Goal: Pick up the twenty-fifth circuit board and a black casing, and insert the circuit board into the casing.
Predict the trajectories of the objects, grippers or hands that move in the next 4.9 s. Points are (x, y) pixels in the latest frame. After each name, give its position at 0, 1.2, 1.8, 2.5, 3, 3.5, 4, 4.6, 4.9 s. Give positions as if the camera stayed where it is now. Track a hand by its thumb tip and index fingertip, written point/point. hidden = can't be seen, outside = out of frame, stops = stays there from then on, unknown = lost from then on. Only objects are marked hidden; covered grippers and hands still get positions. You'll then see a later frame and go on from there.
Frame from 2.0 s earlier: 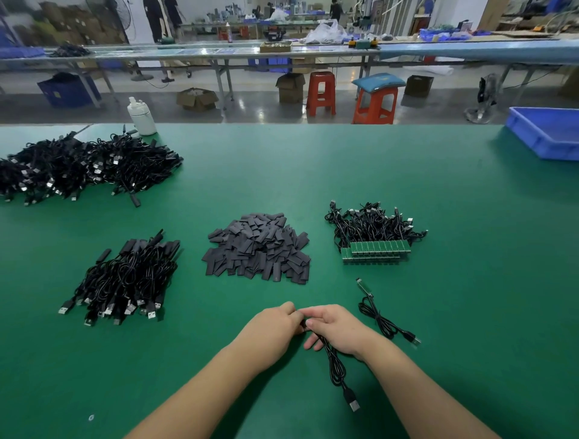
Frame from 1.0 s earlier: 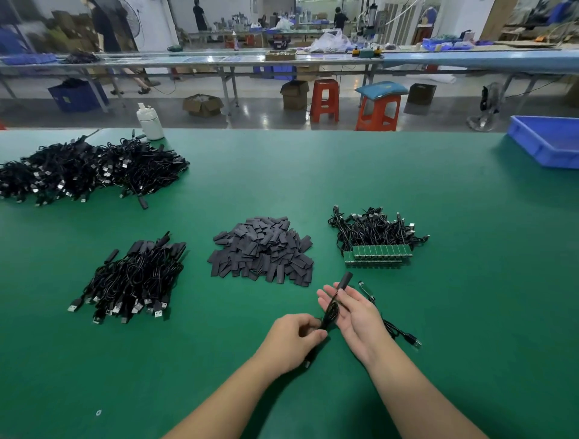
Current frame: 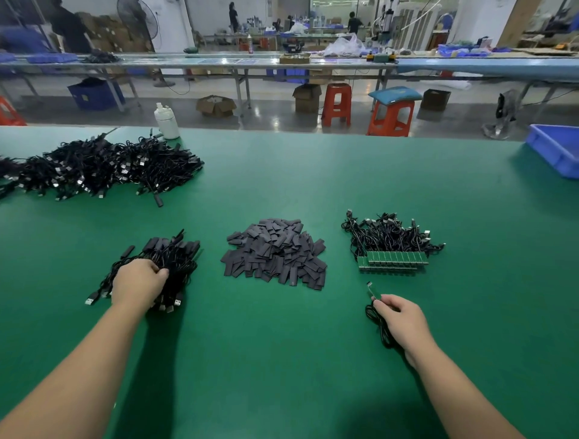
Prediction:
black USB cable with circuit board: (385, 329) (359, 335) (359, 342) stops
black casing: hidden hidden (224, 280) (274, 301) (319, 320) (323, 320) (324, 323) stops
left hand: (161, 271)/(155, 286) (186, 284)/(194, 271) (219, 283)/(221, 282) (292, 321)/(292, 318) (319, 319)/(320, 315) (323, 318)/(325, 313) (326, 323)/(325, 321) (328, 323)/(321, 324) (330, 325)/(323, 327)
right hand: (374, 300)/(374, 300) (348, 305)/(340, 309) (343, 316)/(338, 316) (341, 322)/(334, 319) (340, 325)/(335, 323) (341, 324)/(335, 322) (340, 326)/(335, 325) (340, 323)/(342, 325) (340, 326)/(342, 327)

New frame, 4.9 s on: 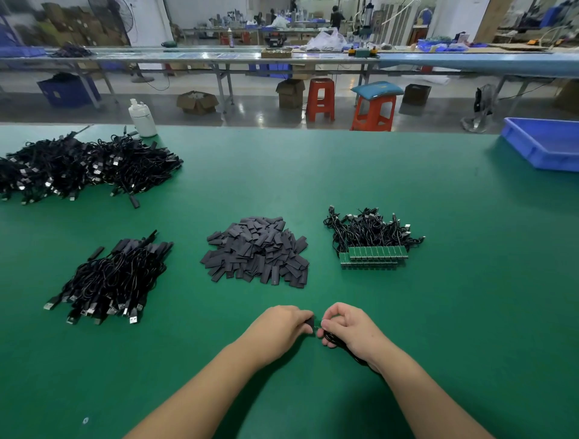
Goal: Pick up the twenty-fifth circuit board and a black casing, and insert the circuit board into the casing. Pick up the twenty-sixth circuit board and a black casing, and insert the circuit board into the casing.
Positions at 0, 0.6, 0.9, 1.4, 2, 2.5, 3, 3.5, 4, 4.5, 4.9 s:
black USB cable with circuit board: (337, 341) (344, 346) (347, 344) (329, 333) (331, 323) (342, 344) (339, 345) (337, 343) (326, 333) (318, 305) (279, 302)
black casing: (309, 322) (312, 323) (307, 319) (305, 324) (307, 323) (308, 321) (310, 323) (311, 321) (304, 295) (319, 275) (298, 283)
left hand: (311, 323)/(305, 325) (311, 318)/(314, 318) (304, 329)/(309, 316) (303, 325)/(306, 316) (297, 324)/(305, 316) (298, 323)/(308, 312) (293, 325)/(307, 318) (292, 328)/(306, 316) (301, 307)/(294, 275) (305, 323)/(312, 325) (274, 304)/(271, 304)
right hand: (321, 323)/(324, 325) (318, 316)/(316, 325) (317, 322)/(317, 323) (314, 323)/(312, 333) (315, 322)/(314, 329) (316, 320)/(315, 329) (318, 320)/(315, 330) (319, 319)/(314, 330) (318, 306)/(313, 311) (325, 286)/(317, 283) (326, 302)/(323, 289)

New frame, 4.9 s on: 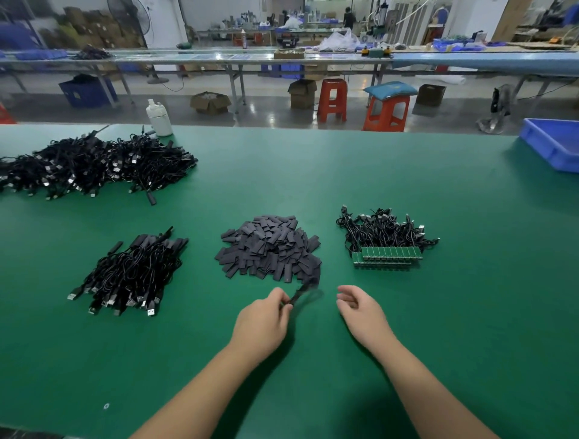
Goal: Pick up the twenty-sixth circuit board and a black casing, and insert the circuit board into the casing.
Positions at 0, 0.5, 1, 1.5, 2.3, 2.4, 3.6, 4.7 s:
black USB cable with circuit board: (293, 299) (169, 277) (176, 279) stops
black casing: (312, 281) (180, 244) (184, 242) (184, 242) (184, 242) (184, 242) (184, 242) hidden
circuit board strip with cables: (390, 247) (390, 247) (390, 247) (390, 247) (383, 242) (387, 241) (418, 310) (398, 312)
left hand: (287, 301)/(285, 301) (170, 286)/(166, 290) (234, 279)/(231, 269) (303, 296)/(289, 270) (303, 296)/(288, 275) (304, 295)/(289, 275) (302, 297)/(289, 280) (368, 277)/(367, 293)
right hand: (339, 301)/(336, 288) (371, 318)/(373, 306) (372, 317)/(373, 305) (378, 278)/(377, 267) (376, 258)/(377, 240) (375, 246)/(378, 233) (405, 284)/(414, 288) (365, 269)/(365, 275)

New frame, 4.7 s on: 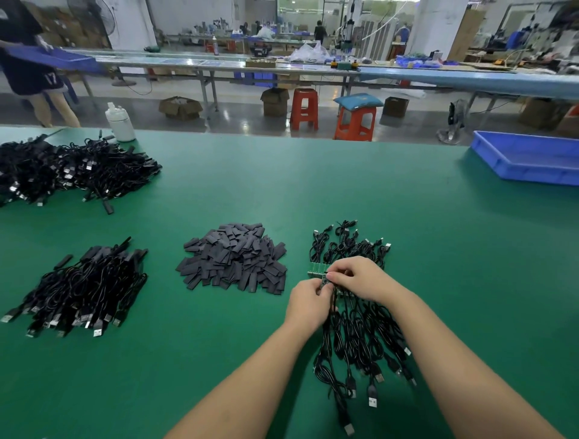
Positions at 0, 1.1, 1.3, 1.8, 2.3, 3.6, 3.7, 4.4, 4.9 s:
black USB cable with circuit board: (331, 353) (327, 360) (327, 360) (273, 352) (266, 351) (306, 363) stops
black casing: hidden hidden hidden hidden hidden hidden hidden (228, 302) (239, 308)
left hand: (330, 283)/(329, 299) (324, 281)/(329, 296) (319, 281)/(324, 298) (259, 285)/(258, 289) (249, 280)/(242, 290) (244, 280)/(240, 281) (242, 279)/(240, 281) (226, 301)/(228, 295) (236, 312)/(241, 302)
right hand: (326, 275)/(327, 281) (329, 274)/(327, 278) (329, 273)/(326, 278) (326, 285)/(322, 267) (297, 332)/(315, 345) (273, 305)/(266, 302) (273, 306)/(267, 301) (274, 308)/(266, 302) (270, 311)/(261, 307)

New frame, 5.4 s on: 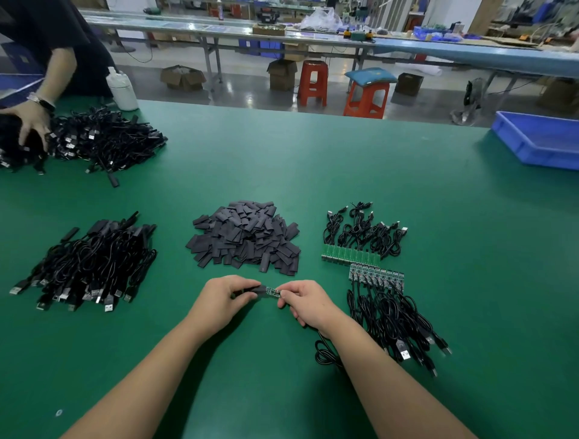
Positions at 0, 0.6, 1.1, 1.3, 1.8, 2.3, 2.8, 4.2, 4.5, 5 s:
black casing: (257, 291) (260, 293) (261, 288) (263, 290) (270, 297) stops
left hand: (254, 295)/(261, 284) (255, 290)/(262, 285) (258, 288)/(265, 281) (263, 291)/(267, 284) (269, 295)/(274, 288) (268, 295)/(271, 284) (259, 293)/(266, 288) (260, 295)/(256, 301) (267, 300)/(271, 291) (265, 296)/(269, 291)
right hand: (284, 292)/(274, 292) (282, 292)/(273, 293) (284, 291)/(274, 291) (283, 291)/(274, 293) (279, 296)/(269, 287) (276, 298)/(273, 295) (275, 293)/(269, 296) (272, 295)/(267, 302) (275, 292)/(271, 308) (275, 291)/(271, 306)

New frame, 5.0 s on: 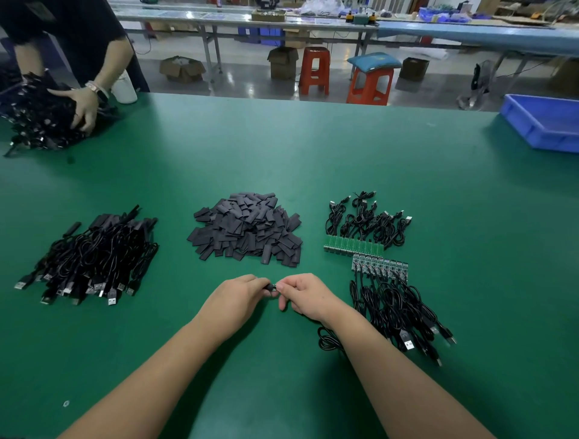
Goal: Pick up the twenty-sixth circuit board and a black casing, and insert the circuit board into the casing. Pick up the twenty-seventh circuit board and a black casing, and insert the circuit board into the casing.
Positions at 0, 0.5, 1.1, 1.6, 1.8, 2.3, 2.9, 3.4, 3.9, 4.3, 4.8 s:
circuit board strip with cables: (388, 295) (388, 295) (388, 295) (388, 295) (388, 295) (388, 295) (388, 295) (382, 302) (376, 308) (353, 309) (352, 309)
black USB cable with circuit board: (326, 336) (326, 336) (326, 337) (327, 338) (327, 337) (323, 337) (238, 305) (152, 260) stops
black casing: (270, 287) (269, 287) (272, 290) (275, 289) (276, 289) (272, 276) (257, 255) (164, 224) (167, 218) stops
left hand: (267, 288)/(271, 283) (265, 287)/(270, 281) (262, 293)/(271, 284) (270, 293)/(272, 287) (269, 293)/(272, 286) (268, 278)/(269, 254) (251, 275)/(257, 281) (158, 283)/(154, 266) (196, 272)/(201, 261) (325, 273)/(325, 271) (319, 270)/(316, 286)
right hand: (277, 282)/(273, 297) (277, 283)/(272, 298) (276, 284)/(274, 303) (280, 286)/(273, 294) (281, 285)/(274, 296) (284, 278)/(276, 282) (306, 242)/(300, 238) (362, 265)/(362, 251) (346, 268)/(349, 271) (324, 266)/(324, 272) (329, 263)/(325, 272)

